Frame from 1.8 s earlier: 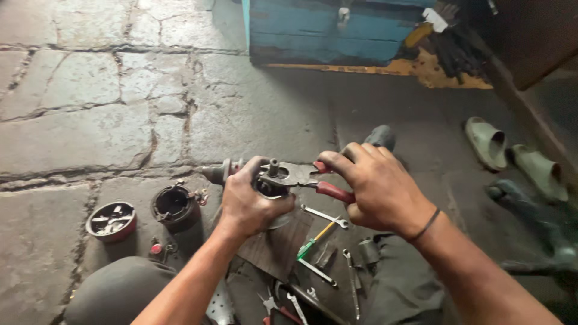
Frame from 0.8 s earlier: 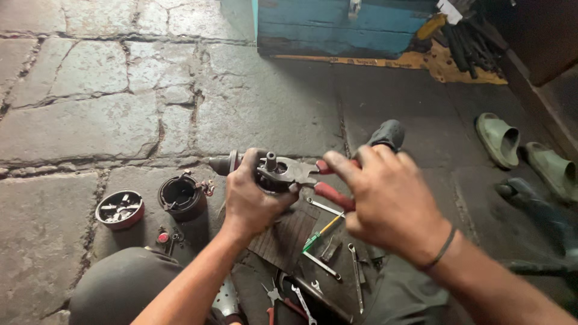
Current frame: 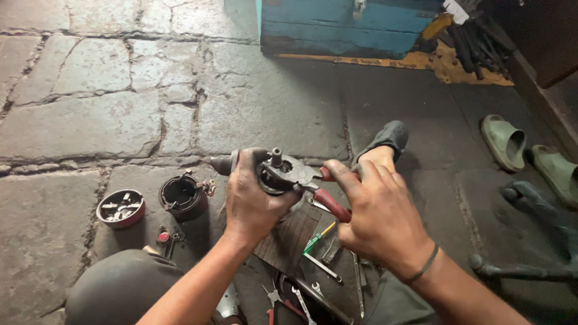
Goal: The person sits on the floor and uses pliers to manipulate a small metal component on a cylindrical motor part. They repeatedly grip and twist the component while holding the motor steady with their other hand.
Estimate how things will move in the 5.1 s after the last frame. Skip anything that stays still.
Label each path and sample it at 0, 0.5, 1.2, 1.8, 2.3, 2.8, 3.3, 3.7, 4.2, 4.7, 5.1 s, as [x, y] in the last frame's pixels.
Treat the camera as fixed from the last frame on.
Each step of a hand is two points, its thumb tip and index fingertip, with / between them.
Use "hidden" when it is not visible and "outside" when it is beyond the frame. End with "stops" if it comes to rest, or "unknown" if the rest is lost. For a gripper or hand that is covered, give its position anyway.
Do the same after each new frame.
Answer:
large red-handled combination pliers: [317, 183] [323, 188] [320, 177] [308, 184] [314, 178] [319, 182] [317, 181] [314, 181] [306, 183] [304, 190] [315, 183]
left hand: [300, 185]/[269, 156] [298, 207]/[287, 163] [296, 200]/[283, 167] [293, 188]/[268, 164] [293, 187]/[270, 150] [295, 196]/[277, 156] [293, 195]/[276, 155] [291, 194]/[273, 156] [286, 190]/[270, 157] [288, 178]/[263, 150] [291, 189]/[272, 153]
right hand: [324, 200]/[328, 162] [327, 198]/[321, 164] [325, 196]/[317, 157] [314, 199]/[317, 164] [329, 194]/[322, 155] [328, 196]/[323, 163] [328, 194]/[323, 159] [323, 193]/[318, 158] [314, 198]/[307, 161] [326, 247]/[328, 169] [349, 216]/[323, 155]

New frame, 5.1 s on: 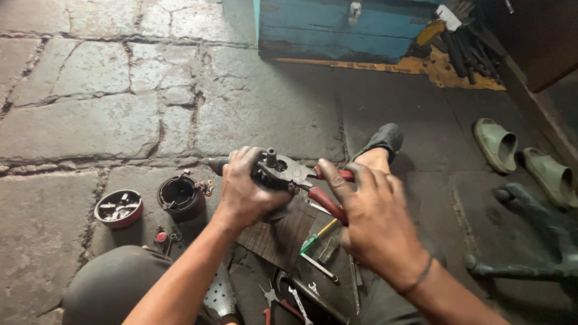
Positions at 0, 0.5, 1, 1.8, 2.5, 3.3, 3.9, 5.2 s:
large red-handled combination pliers: [312, 182] [314, 189] [316, 188] [287, 175] [311, 177] [300, 185] [297, 184] [306, 186]
cylindrical metal motor part with shaft: [272, 182] [275, 185] [277, 184] [260, 182] [272, 188] [266, 194] [261, 198] [269, 194]
left hand: [289, 190]/[271, 155] [293, 194]/[275, 167] [291, 191]/[275, 166] [276, 179]/[261, 165] [292, 194]/[283, 169] [265, 150]/[270, 164] [250, 148]/[259, 152] [271, 145]/[273, 149]
right hand: [345, 214]/[319, 156] [322, 202]/[319, 162] [315, 197]/[318, 160] [315, 196]/[296, 153] [334, 193]/[325, 150] [321, 207]/[318, 158] [312, 198]/[317, 160] [311, 196]/[315, 160]

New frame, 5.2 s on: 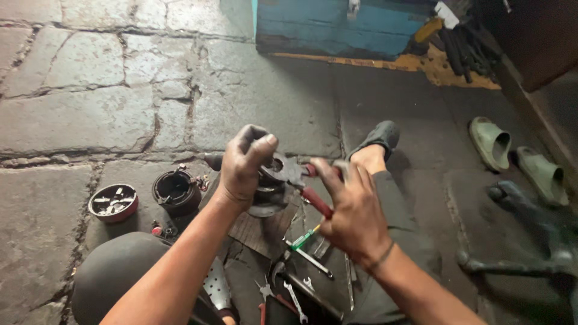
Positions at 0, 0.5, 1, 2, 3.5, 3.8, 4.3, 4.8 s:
large red-handled combination pliers: [304, 181] [305, 179] [304, 181] [294, 167] [292, 171] [283, 179] [292, 174] [297, 177]
cylindrical metal motor part with shaft: [267, 189] [266, 189] [265, 184] [258, 187] [257, 187] [255, 187] [257, 186] [261, 190]
left hand: [270, 139]/[272, 143] [267, 141]/[268, 143] [269, 130]/[264, 149] [251, 137]/[262, 144] [249, 132]/[255, 140] [244, 128]/[251, 135] [249, 132]/[259, 140] [260, 139]/[270, 144]
right hand: [309, 191]/[313, 155] [314, 189]/[313, 158] [330, 215]/[323, 160] [312, 190]/[309, 152] [321, 199]/[315, 155] [298, 214]/[300, 162] [332, 211]/[314, 141] [321, 195]/[308, 148]

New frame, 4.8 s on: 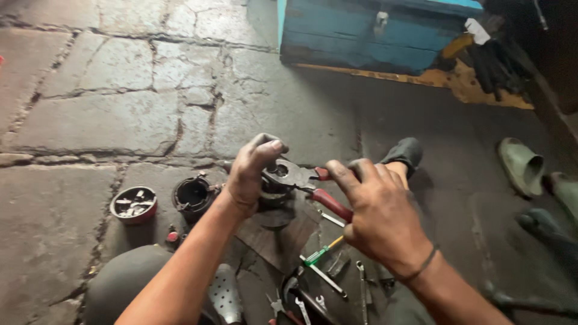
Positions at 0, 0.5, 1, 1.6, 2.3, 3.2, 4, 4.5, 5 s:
large red-handled combination pliers: [312, 184] [315, 177] [303, 176] [312, 172] [300, 164] [311, 159] [312, 168] [305, 169] [301, 177]
cylindrical metal motor part with shaft: [275, 196] [273, 194] [274, 185] [269, 189] [268, 184] [270, 185] [270, 192] stops
left hand: [277, 143]/[286, 148] [273, 144]/[285, 149] [263, 120]/[268, 149] [273, 133]/[285, 138] [257, 123]/[275, 141] [270, 131]/[282, 137] [271, 141]/[282, 143] [262, 143]/[272, 142] [265, 134]/[272, 140]
right hand: [337, 205]/[326, 156] [338, 201]/[323, 163] [331, 224]/[336, 151] [378, 209]/[359, 148] [356, 191]/[345, 142] [357, 177]/[345, 139] [378, 188]/[359, 141] [366, 194]/[353, 145] [343, 210]/[339, 158]

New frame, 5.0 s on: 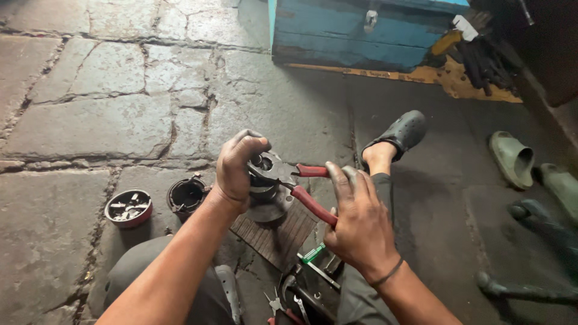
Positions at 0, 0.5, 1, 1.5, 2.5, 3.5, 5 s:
large red-handled combination pliers: [296, 180] [319, 183] [321, 187] [318, 188] [315, 163] [318, 166] [322, 170]
cylindrical metal motor part with shaft: [266, 193] [280, 193] [279, 189] [279, 188] [273, 168] [273, 171] [283, 164]
left hand: [260, 139]/[268, 145] [284, 146]/[285, 147] [266, 120]/[285, 144] [255, 117]/[285, 150] [296, 173]/[268, 138] [291, 177]/[279, 149] [308, 165]/[283, 132]
right hand: [338, 211]/[333, 160] [351, 214]/[355, 166] [344, 224]/[354, 170] [352, 230]/[358, 168] [373, 200]/[362, 144] [362, 197]/[353, 148] [368, 207]/[360, 155]

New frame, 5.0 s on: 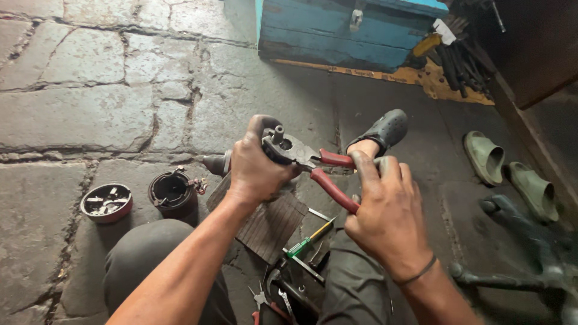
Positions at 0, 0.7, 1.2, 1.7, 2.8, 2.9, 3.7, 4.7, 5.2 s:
large red-handled combination pliers: [316, 165] [308, 168] [314, 160] [315, 160] [314, 164] [314, 165] [313, 169] [311, 166] [303, 170]
left hand: [302, 161]/[278, 127] [292, 172]/[271, 115] [293, 172]/[274, 117] [302, 163]/[274, 121] [341, 174]/[358, 127] [349, 167]/[350, 137] [343, 181]/[343, 159] [337, 180]/[340, 156] [342, 210]/[341, 158]
right hand: [361, 203]/[355, 151] [348, 207]/[348, 152] [363, 189]/[350, 141] [349, 195]/[348, 150] [337, 188]/[371, 135] [339, 193]/[375, 135] [383, 159]/[366, 151] [360, 172]/[364, 141] [340, 206]/[358, 149]

